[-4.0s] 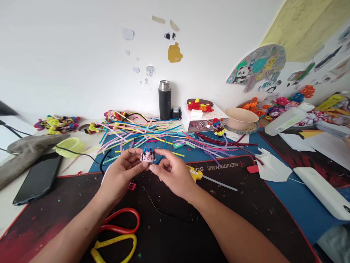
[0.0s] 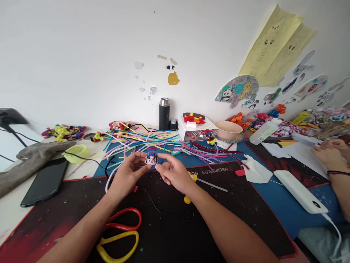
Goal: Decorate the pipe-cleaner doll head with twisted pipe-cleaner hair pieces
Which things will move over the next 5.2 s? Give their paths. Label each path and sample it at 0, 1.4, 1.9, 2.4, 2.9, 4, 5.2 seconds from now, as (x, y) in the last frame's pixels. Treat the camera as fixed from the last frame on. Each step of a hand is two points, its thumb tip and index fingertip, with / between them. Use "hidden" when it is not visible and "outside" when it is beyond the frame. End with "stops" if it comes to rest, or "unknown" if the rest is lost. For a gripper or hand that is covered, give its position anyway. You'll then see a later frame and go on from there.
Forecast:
right hand: (155, 164)/(154, 156) (154, 166)/(154, 155) (154, 166)/(154, 155) (153, 166)/(154, 155) (153, 166)/(154, 156) (154, 164)/(154, 155) (146, 166)/(149, 145)

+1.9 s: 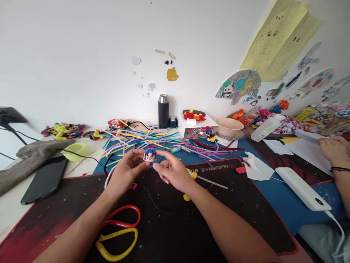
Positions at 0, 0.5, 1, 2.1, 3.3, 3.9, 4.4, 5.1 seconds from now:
left hand: (152, 161)/(145, 154) (152, 161)/(146, 154) (152, 162)/(146, 154) (151, 161)/(146, 154) (149, 159)/(143, 151) (146, 156)/(146, 153) (142, 152)/(139, 159) (142, 153)/(138, 158)
right hand: (152, 163)/(153, 152) (152, 163)/(153, 153) (152, 163)/(153, 153) (152, 162)/(153, 153) (145, 164)/(148, 143) (148, 163)/(147, 148) (146, 167)/(146, 151) (146, 167)/(145, 152)

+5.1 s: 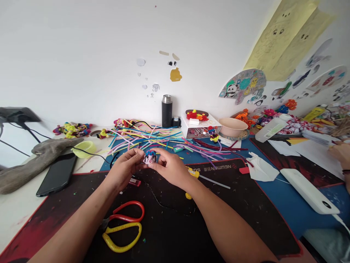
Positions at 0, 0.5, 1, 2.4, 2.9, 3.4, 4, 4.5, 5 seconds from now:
pipe-cleaner doll head with blue hair: (150, 158) (150, 159) (148, 160) (148, 158) (151, 155) (148, 158) (147, 160) (146, 161) (121, 154)
left hand: (146, 152)/(142, 156) (147, 152)/(148, 154) (148, 154)/(147, 156) (146, 154)/(147, 151) (96, 134)/(95, 144) (143, 151)/(145, 151) (147, 156)/(147, 154) (149, 166)/(150, 153) (129, 156)/(126, 147)

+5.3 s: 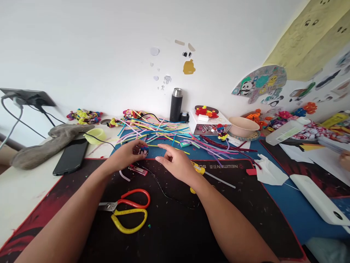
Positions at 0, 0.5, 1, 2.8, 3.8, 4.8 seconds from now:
pipe-cleaner doll head with blue hair: (142, 151) (149, 153) stops
magenta pipe cleaner: hidden hidden hidden hidden (160, 123) (165, 148)
left hand: (148, 154)/(147, 148) (154, 156)/(152, 150) (152, 153)/(150, 146) (159, 137)/(158, 138) (158, 123)/(155, 125) (165, 149)/(160, 155)
right hand: (156, 158)/(156, 145) (155, 159)/(154, 147) (155, 160)/(154, 148) (161, 150)/(159, 149) (157, 155)/(156, 153) (170, 139)/(167, 144)

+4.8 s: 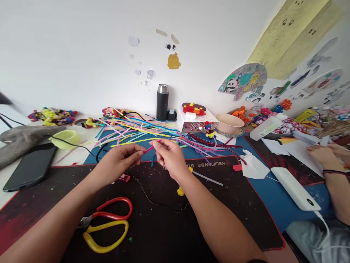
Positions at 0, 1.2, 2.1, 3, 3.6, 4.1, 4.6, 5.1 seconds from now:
magenta pipe cleaner: (148, 150) (143, 151) (137, 154) (140, 159) (139, 153) (131, 131) (129, 136) (128, 138)
left hand: (147, 152)/(144, 158) (146, 154)/(143, 161) (139, 149)/(131, 158) (139, 154)/(136, 160) (140, 150)/(136, 157) (107, 124)/(113, 127) (131, 150)/(128, 144) (134, 157)/(134, 150)
right hand: (152, 140)/(151, 146) (147, 144)/(149, 149) (141, 156)/(142, 159) (142, 159)/(141, 163) (142, 155)/(143, 156) (155, 140)/(157, 143) (151, 144)/(153, 147) (150, 144)/(152, 148)

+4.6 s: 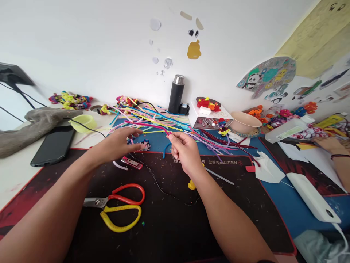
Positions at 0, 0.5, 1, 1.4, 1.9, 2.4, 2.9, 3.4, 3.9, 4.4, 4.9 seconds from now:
pipe-cleaner doll head with blue hair: (145, 145) (144, 145) (146, 136) (147, 137) (148, 138) (148, 138) (148, 140) (148, 142) (148, 143) stops
magenta pipe cleaner: (146, 125) (145, 127) (145, 125) (145, 127) (144, 128) (144, 128) (143, 129) (143, 130) (142, 132) (141, 134) (137, 146)
left hand: (146, 139)/(142, 133) (146, 147)/(146, 140) (146, 139)/(147, 131) (146, 140)/(147, 132) (147, 141)/(147, 132) (147, 141)/(148, 133) (148, 143)/(148, 134) (147, 145)/(148, 137) (147, 145)/(146, 138) unknown
right hand: (168, 135)/(168, 139) (167, 135)/(167, 139) (167, 134)/(167, 138) (166, 136)/(167, 140) (166, 136)/(166, 141) (165, 137)/(166, 141) (164, 137)/(166, 142) (163, 137)/(165, 142) (162, 138)/(163, 143) (160, 140)/(162, 144) (156, 146)/(156, 150)

